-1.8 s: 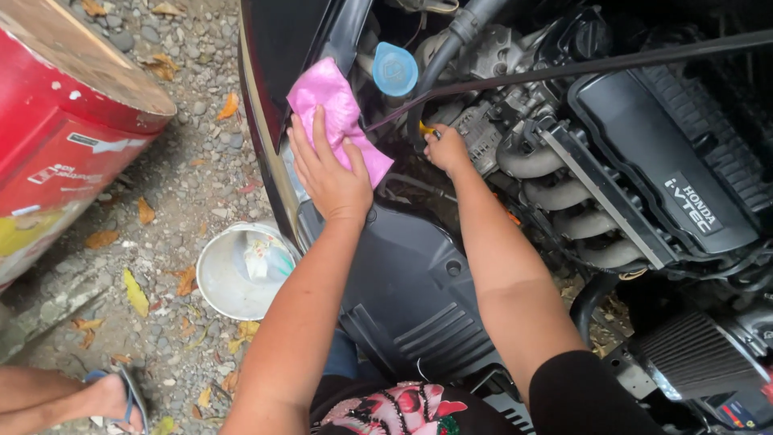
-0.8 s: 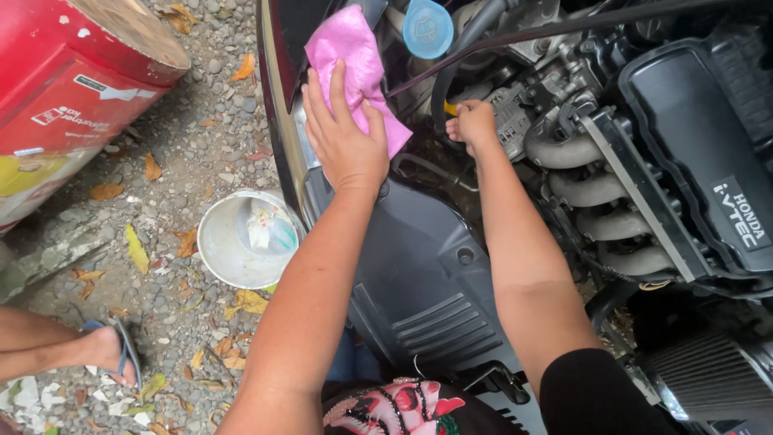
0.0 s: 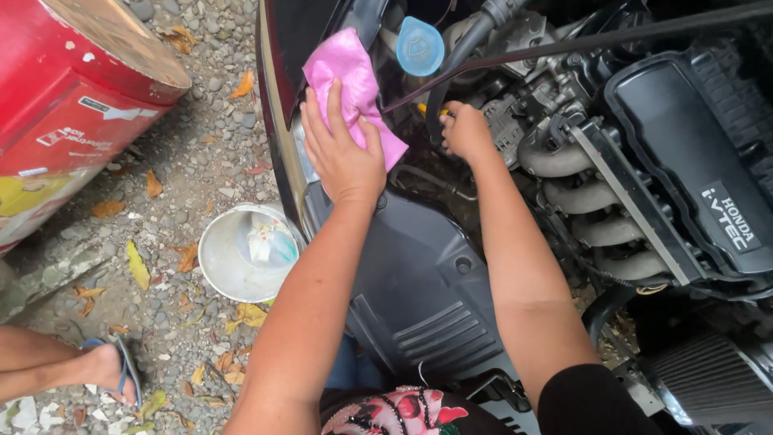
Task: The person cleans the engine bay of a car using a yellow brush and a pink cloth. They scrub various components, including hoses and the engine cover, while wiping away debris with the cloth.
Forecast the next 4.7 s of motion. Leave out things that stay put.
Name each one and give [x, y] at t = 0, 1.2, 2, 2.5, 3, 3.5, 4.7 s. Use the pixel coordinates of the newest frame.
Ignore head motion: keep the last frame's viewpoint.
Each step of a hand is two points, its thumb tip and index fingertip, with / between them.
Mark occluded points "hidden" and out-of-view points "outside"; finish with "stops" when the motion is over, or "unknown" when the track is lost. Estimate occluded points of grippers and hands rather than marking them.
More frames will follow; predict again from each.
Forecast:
yellow-handled paintbrush: [432, 111] [450, 101] [454, 96] [457, 93] [447, 126] [446, 126] [491, 98]
right hand: [450, 114]/[447, 110] [460, 113]/[455, 101] [449, 96]/[452, 102] [461, 107]/[466, 100] [464, 132]/[458, 121] [459, 128]/[462, 116] [492, 112]/[492, 108]

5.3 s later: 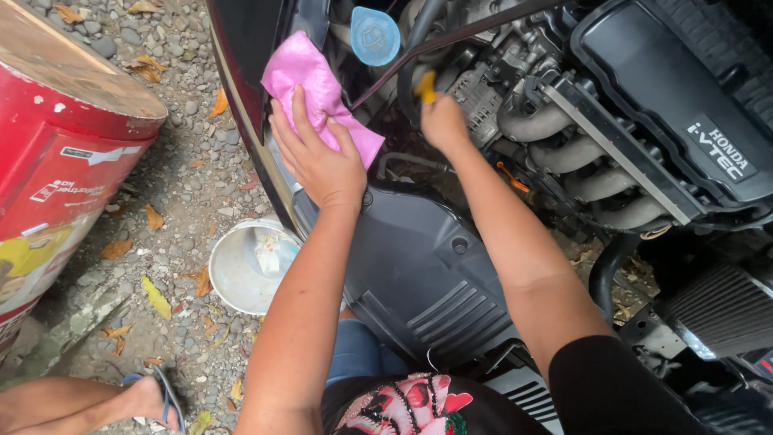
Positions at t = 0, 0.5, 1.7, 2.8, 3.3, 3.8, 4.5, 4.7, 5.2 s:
yellow-handled paintbrush: [426, 87] [464, 68] [398, 73] [449, 147] [388, 95] [388, 135] [400, 134] [404, 129] [408, 128]
left hand: [328, 121]/[296, 90] [326, 119]/[295, 88] [329, 125]/[297, 94] [341, 101]/[297, 88] [345, 102]/[297, 88] [344, 105]/[295, 88] [341, 103]/[292, 88] stops
right hand: [429, 98]/[430, 97] [461, 89]/[461, 89] [417, 97]/[415, 88] [466, 159]/[461, 155] [399, 122]/[397, 110] [401, 136]/[403, 134] [419, 139]/[416, 131] [414, 137]/[415, 130] [421, 134]/[416, 130]

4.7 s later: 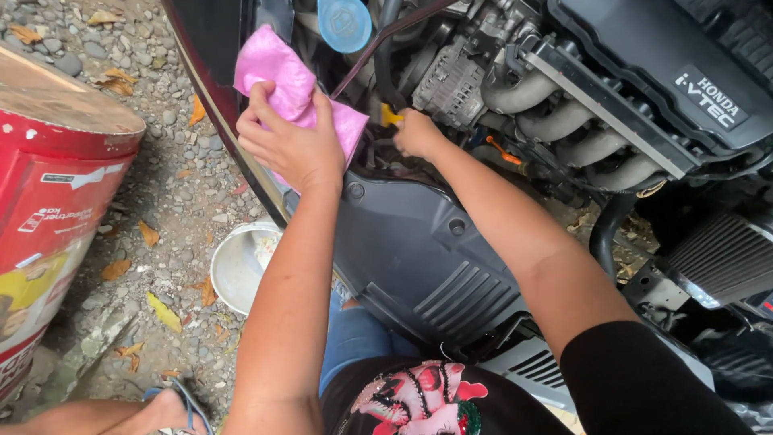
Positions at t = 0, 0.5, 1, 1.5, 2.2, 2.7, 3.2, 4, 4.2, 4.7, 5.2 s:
yellow-handled paintbrush: [388, 115] [391, 112] [378, 126] [380, 127] [436, 67] [418, 60] [401, 53] [404, 80] [403, 76] [402, 66] [402, 55]
right hand: [399, 122]/[399, 114] [406, 117]/[400, 114] [407, 137]/[388, 121] [406, 129]/[389, 120] [453, 75]/[450, 65] [411, 62]/[407, 54] [416, 64]/[415, 54] [419, 80]/[412, 69] [404, 58]/[405, 50] [410, 73]/[406, 66] [411, 59]/[407, 50]

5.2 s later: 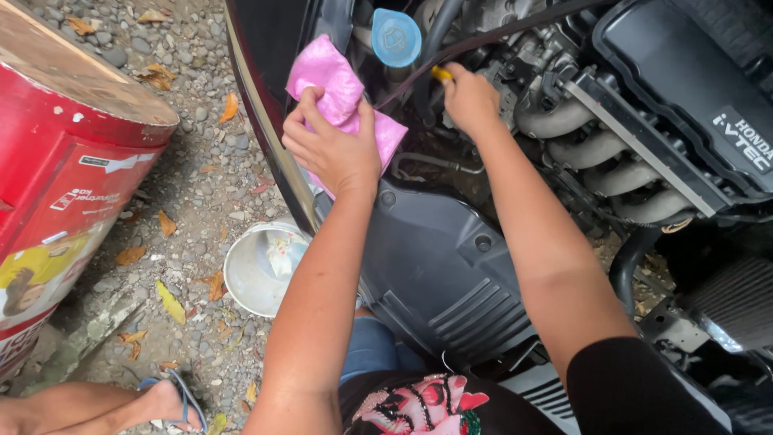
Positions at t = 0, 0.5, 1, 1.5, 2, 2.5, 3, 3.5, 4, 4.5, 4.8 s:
yellow-handled paintbrush: [440, 74] [450, 105] [426, 133] [422, 132] [405, 122] [442, 146] [423, 134] [422, 143] [423, 124] [424, 130] [408, 115]
right hand: [448, 79]/[444, 70] [465, 108]/[469, 110] [442, 143]/[442, 142] [435, 139]/[441, 145] [417, 137]/[422, 135] [449, 153]/[454, 147] [452, 115]/[451, 125] [450, 118]/[451, 128] [459, 110]/[443, 112] [460, 107]/[444, 113] [425, 114]/[416, 108]

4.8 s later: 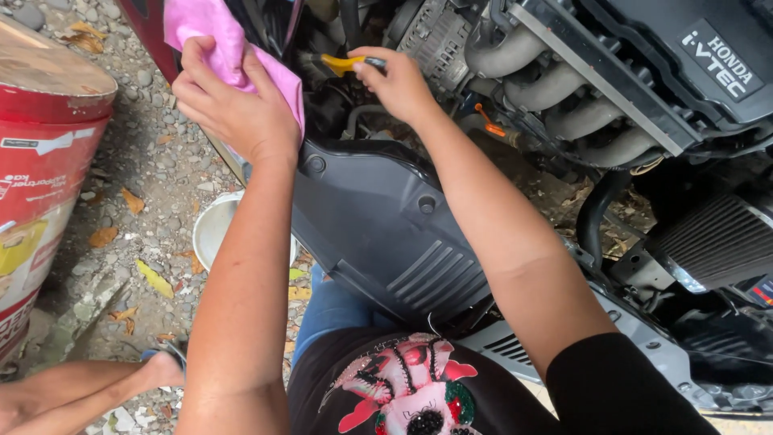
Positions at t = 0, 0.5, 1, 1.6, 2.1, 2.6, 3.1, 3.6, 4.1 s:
yellow-handled paintbrush: [338, 64] [316, 55] [336, 76] [346, 77] [348, 103] [346, 96] [345, 99] [349, 114] [377, 117]
right hand: [357, 62]/[348, 54] [330, 75]/[327, 56] [349, 79]/[362, 82] [359, 72]/[367, 77] [356, 101]/[368, 103] [354, 97]/[367, 103] [359, 100]/[368, 102] [362, 115]/[375, 120] [383, 110]/[396, 118]

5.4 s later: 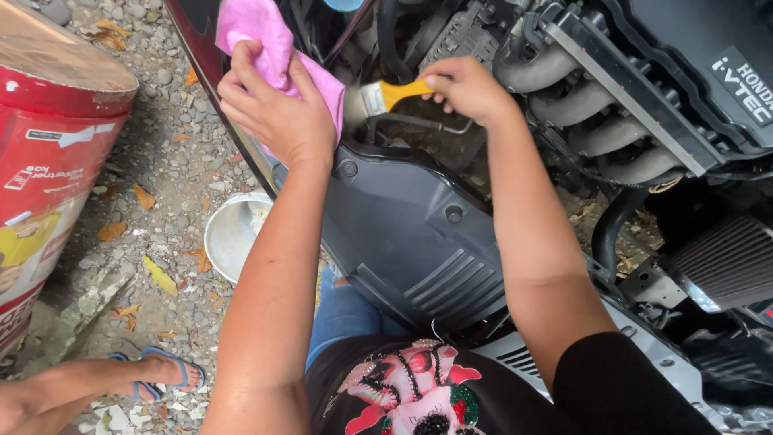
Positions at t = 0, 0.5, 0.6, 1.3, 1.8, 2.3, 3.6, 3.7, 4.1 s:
yellow-handled paintbrush: [391, 94] [416, 117] [413, 111] [406, 113] [403, 68] [401, 102] [392, 125] [402, 134] [395, 87]
right hand: [428, 80]/[416, 81] [439, 109]/[437, 111] [431, 109]/[436, 114] [431, 101]/[435, 107] [433, 80]/[421, 79] [436, 93]/[430, 96] [405, 129]/[402, 123] [409, 134]/[410, 134] [407, 85]/[403, 101]

